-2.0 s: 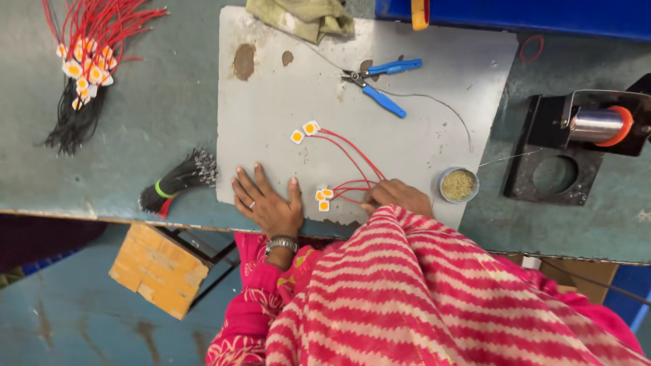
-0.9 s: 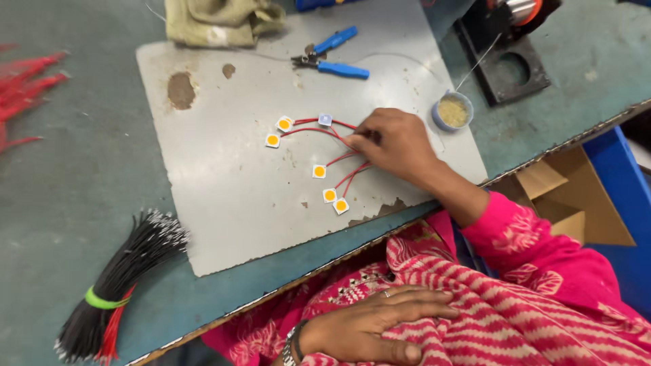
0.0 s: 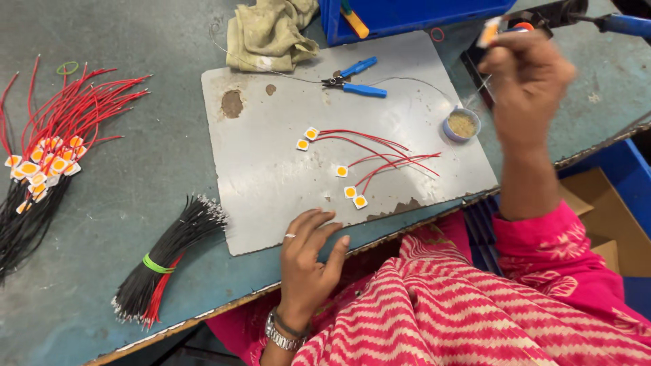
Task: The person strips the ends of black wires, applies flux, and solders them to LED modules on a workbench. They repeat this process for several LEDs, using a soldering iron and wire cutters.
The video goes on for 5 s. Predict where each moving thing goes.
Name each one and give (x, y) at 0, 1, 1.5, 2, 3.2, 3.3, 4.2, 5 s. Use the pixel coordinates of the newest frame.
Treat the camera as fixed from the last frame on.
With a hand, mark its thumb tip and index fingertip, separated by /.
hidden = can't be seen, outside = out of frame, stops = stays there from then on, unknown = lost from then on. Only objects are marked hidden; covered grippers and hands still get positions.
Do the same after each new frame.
banded bundle of black and red wires: (168, 254) (168, 254) (171, 263) (253, 266) (287, 278) (286, 278) (279, 274) (280, 272)
LED module with red wire: (491, 32) (347, 181) stops
left hand: (345, 239)/(338, 228) (343, 254)/(334, 247) (197, 257)/(168, 237) (246, 245)/(248, 237) (294, 264)/(285, 243) (292, 264)/(281, 240) (284, 263)/(281, 245) (285, 263)/(285, 247)
right hand: (493, 45)/(489, 48) (389, 183)/(382, 149) (357, 264)/(341, 249) (297, 247)/(289, 244) (267, 260)/(272, 246) (268, 258)/(274, 245) (262, 242)/(270, 248) (260, 241)/(270, 246)

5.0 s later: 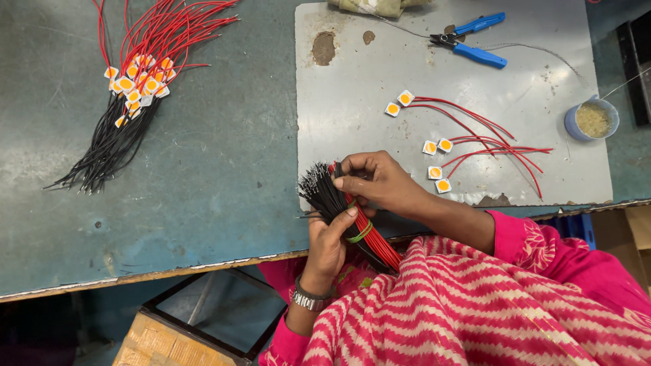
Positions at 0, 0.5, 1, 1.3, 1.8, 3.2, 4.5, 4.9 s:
banded bundle of black and red wires: (350, 217) (347, 216) (348, 211) (355, 213) (357, 215) (343, 205) stops
left hand: (353, 209)/(356, 194) (349, 209)/(349, 189) (349, 203)/(350, 182) (357, 203)/(361, 187) (361, 204)/(360, 186) (334, 192)/(338, 174) (334, 188)/(338, 171) (328, 186)/(331, 176)
right hand: (338, 182)/(345, 189) (338, 180)/(341, 185) (346, 178)/(344, 173) (345, 173)/(341, 167) (344, 181)/(342, 168) (342, 166)/(340, 170) (346, 171)/(342, 181) (353, 170)/(344, 172)

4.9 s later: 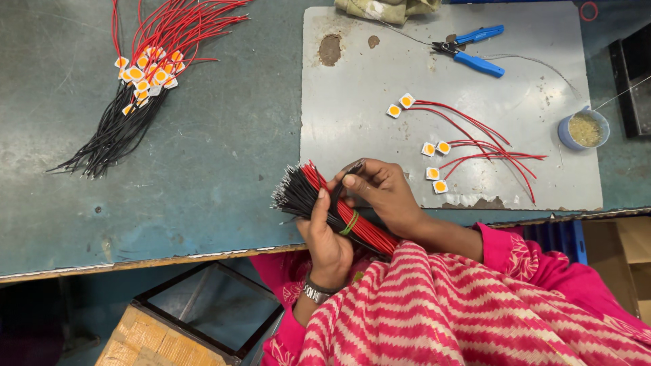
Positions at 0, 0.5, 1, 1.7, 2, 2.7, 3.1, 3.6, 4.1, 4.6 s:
banded bundle of black and red wires: (337, 211) (341, 215) (339, 216) (346, 206) (353, 210) (351, 210) stops
left hand: (322, 193)/(326, 182) (332, 195)/(329, 179) (330, 196)/(330, 182) (326, 189)/(269, 176) (346, 185)/(337, 162) (345, 180)/(346, 180) (341, 180)/(343, 180) (346, 180)/(346, 178) (342, 178)/(343, 180) (341, 177)/(342, 179)
right hand: (347, 177)/(338, 179) (344, 177)/(341, 185) (341, 181)/(345, 192) (350, 172)/(352, 183) (351, 173)/(349, 178) (353, 169)/(351, 183) (354, 167)/(350, 182) (357, 165)/(347, 179) (357, 165)/(343, 173) (355, 165)/(342, 175)

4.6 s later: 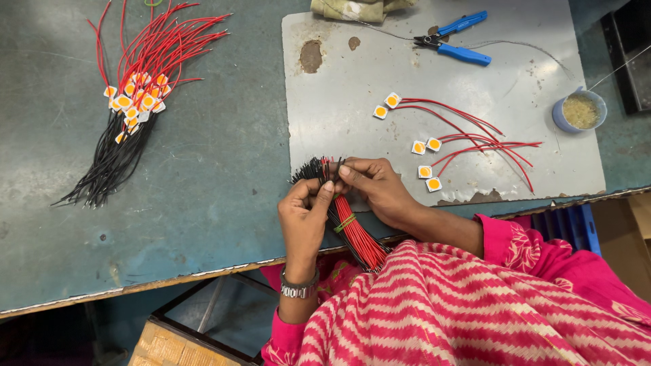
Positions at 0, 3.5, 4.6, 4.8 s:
banded bundle of black and red wires: (341, 216) (273, 191) stops
left hand: (330, 184)/(332, 186) (331, 253)/(325, 237) (245, 226)/(259, 206) (246, 229)/(258, 210)
right hand: (343, 170)/(332, 182) (512, 194)/(524, 165) (480, 180)/(497, 146) (481, 180)/(498, 142)

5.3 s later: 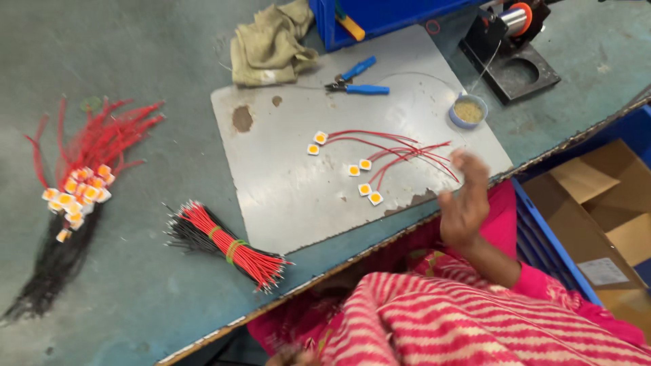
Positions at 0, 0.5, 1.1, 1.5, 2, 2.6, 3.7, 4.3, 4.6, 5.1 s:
small bunch of black wires: hidden (345, 215) (386, 184) (375, 190) (374, 193) (348, 183) (348, 215) (342, 219) (290, 240) (209, 343)
blue-handled wire cutters: (356, 81) (356, 81) (356, 81) (356, 81) (356, 81) (356, 81) (438, 184) (393, 217) (347, 227) (273, 291)
left hand: (304, 316)/(307, 311) (344, 227)/(346, 226) (384, 194)/(389, 198) (373, 195)/(377, 194) (382, 192)/(385, 194) (349, 188)/(353, 191) (362, 208)/(360, 213) (357, 214)/(361, 209) (306, 234)/(309, 224) (219, 331)/(222, 315)
right hand: (442, 190)/(453, 159) (350, 221)/(338, 224) (388, 188)/(381, 150) (377, 193)/(370, 165) (385, 186)/(378, 174) (366, 104)/(357, 62) (449, 213)/(416, 175) (390, 243)/(371, 221) (346, 253)/(327, 235) (273, 320)/(265, 304)

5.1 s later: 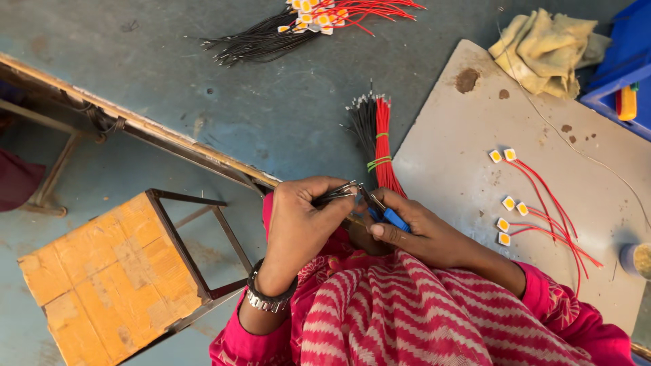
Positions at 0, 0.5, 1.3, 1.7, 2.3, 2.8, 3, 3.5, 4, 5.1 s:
small bunch of black wires: (332, 195) (313, 200) (309, 201) (312, 203) (310, 204) (304, 192) (311, 194) (319, 199) (323, 203) (314, 209)
blue-handled wire cutters: (382, 210) (364, 212) (357, 213) (359, 213) (356, 213) (363, 206) (366, 207) (365, 213) (368, 212) (359, 215)
left hand: (348, 195)/(355, 188) (328, 196)/(336, 192) (325, 199)/(331, 191) (327, 201)/(333, 190) (324, 202)/(328, 190) (315, 191)/(312, 173) (321, 191)/(321, 181) (330, 197)/(333, 184) (335, 200)/(338, 186) (321, 209)/(330, 193)
right hand: (374, 228)/(364, 212) (352, 230)/(343, 222) (352, 231)/(335, 214) (351, 231)/(337, 214) (345, 230)/(335, 216) (353, 220)/(344, 216) (358, 221)/(346, 215) (360, 228)/(341, 216) (363, 226)/(349, 218) (355, 226)/(341, 224)

